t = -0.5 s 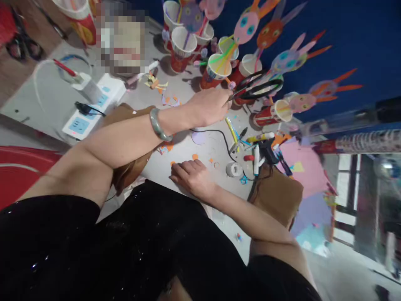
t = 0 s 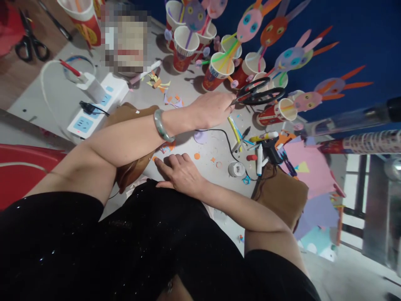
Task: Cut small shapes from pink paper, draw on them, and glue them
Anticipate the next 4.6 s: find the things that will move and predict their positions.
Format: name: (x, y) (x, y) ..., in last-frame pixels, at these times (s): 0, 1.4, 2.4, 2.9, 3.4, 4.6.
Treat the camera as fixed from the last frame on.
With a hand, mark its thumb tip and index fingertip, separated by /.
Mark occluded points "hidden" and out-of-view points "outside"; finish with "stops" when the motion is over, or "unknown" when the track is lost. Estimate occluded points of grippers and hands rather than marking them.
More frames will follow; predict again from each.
black-handled scissors: (247, 94) (233, 135) (258, 129) (277, 132) (272, 138) (272, 139)
small orange paper circle: (197, 156) (197, 156) (197, 156) (214, 151) (237, 146) (251, 127)
left hand: (231, 105)/(229, 110) (218, 125)/(220, 129) (200, 148)/(199, 155) (200, 152)/(197, 157) (237, 149)/(236, 145) (254, 128)/(247, 130)
right hand: (155, 188)/(156, 158) (241, 145)/(244, 138) (257, 140)/(266, 140) (266, 138)/(258, 141) (239, 148)/(245, 149) (248, 147)/(246, 142)

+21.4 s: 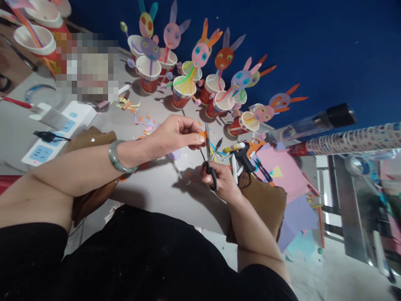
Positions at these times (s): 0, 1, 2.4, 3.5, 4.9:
black-handled scissors: (209, 156) (208, 156) (209, 156) (209, 156) (217, 168)
left hand: (204, 139)/(199, 142) (203, 141)/(199, 144) (202, 137)/(197, 139) (202, 138)/(198, 140) (194, 152)/(194, 151)
right hand: (200, 179)/(205, 180) (199, 179)/(205, 179) (200, 178)/(207, 181) (201, 177)/(206, 180) (202, 178)/(217, 182)

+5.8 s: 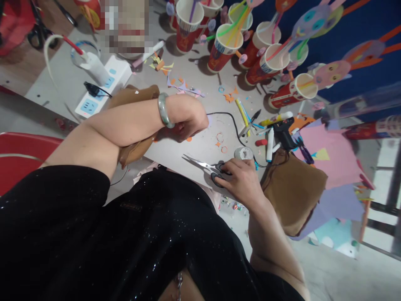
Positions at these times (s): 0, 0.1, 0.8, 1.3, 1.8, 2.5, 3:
black-handled scissors: (209, 168) (209, 168) (204, 165) (200, 161) stops
small orange paper circle: hidden (189, 139) (189, 139) (159, 144) (163, 144) (169, 145) (156, 142)
left hand: (196, 127)/(206, 117) (203, 119)/(209, 108) (201, 116)/(200, 114) (205, 114)/(209, 109) (205, 113)/(214, 107) (207, 113)/(214, 109) (209, 110)/(214, 107)
right hand: (215, 174)/(220, 173) (216, 173)/(220, 170) (176, 165)/(190, 139) (152, 170)/(160, 144) (156, 176)/(163, 149) (159, 167)/(170, 145) (147, 167)/(159, 145)

